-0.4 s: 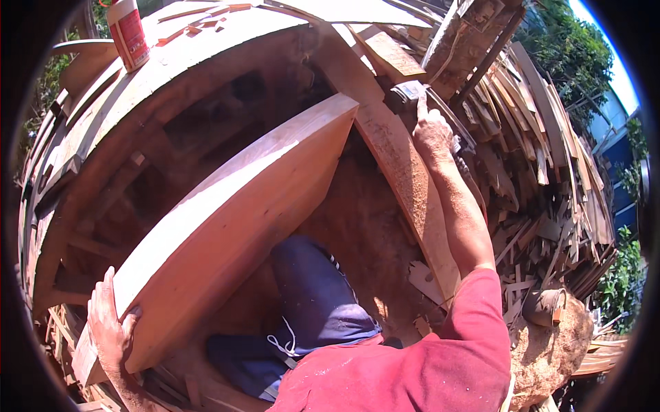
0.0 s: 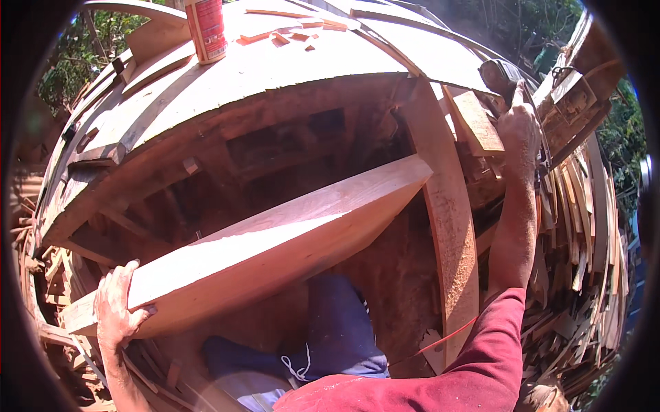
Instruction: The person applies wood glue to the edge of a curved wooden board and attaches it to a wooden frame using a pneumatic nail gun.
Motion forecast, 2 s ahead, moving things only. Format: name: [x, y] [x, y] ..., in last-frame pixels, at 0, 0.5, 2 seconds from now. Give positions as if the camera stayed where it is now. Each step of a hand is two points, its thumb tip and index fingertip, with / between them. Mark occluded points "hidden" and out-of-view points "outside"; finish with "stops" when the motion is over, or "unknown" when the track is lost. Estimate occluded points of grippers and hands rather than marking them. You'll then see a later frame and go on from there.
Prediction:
thick wooden board: [258, 255] [198, 294] [80, 375]
electric hand planer: [507, 89] [465, 59] hidden
left hand: [154, 315]/[133, 264] [163, 310]/[141, 263] outside/[110, 403]
right hand: [508, 112]/[516, 101] [468, 61]/[469, 45] outside/[62, 329]

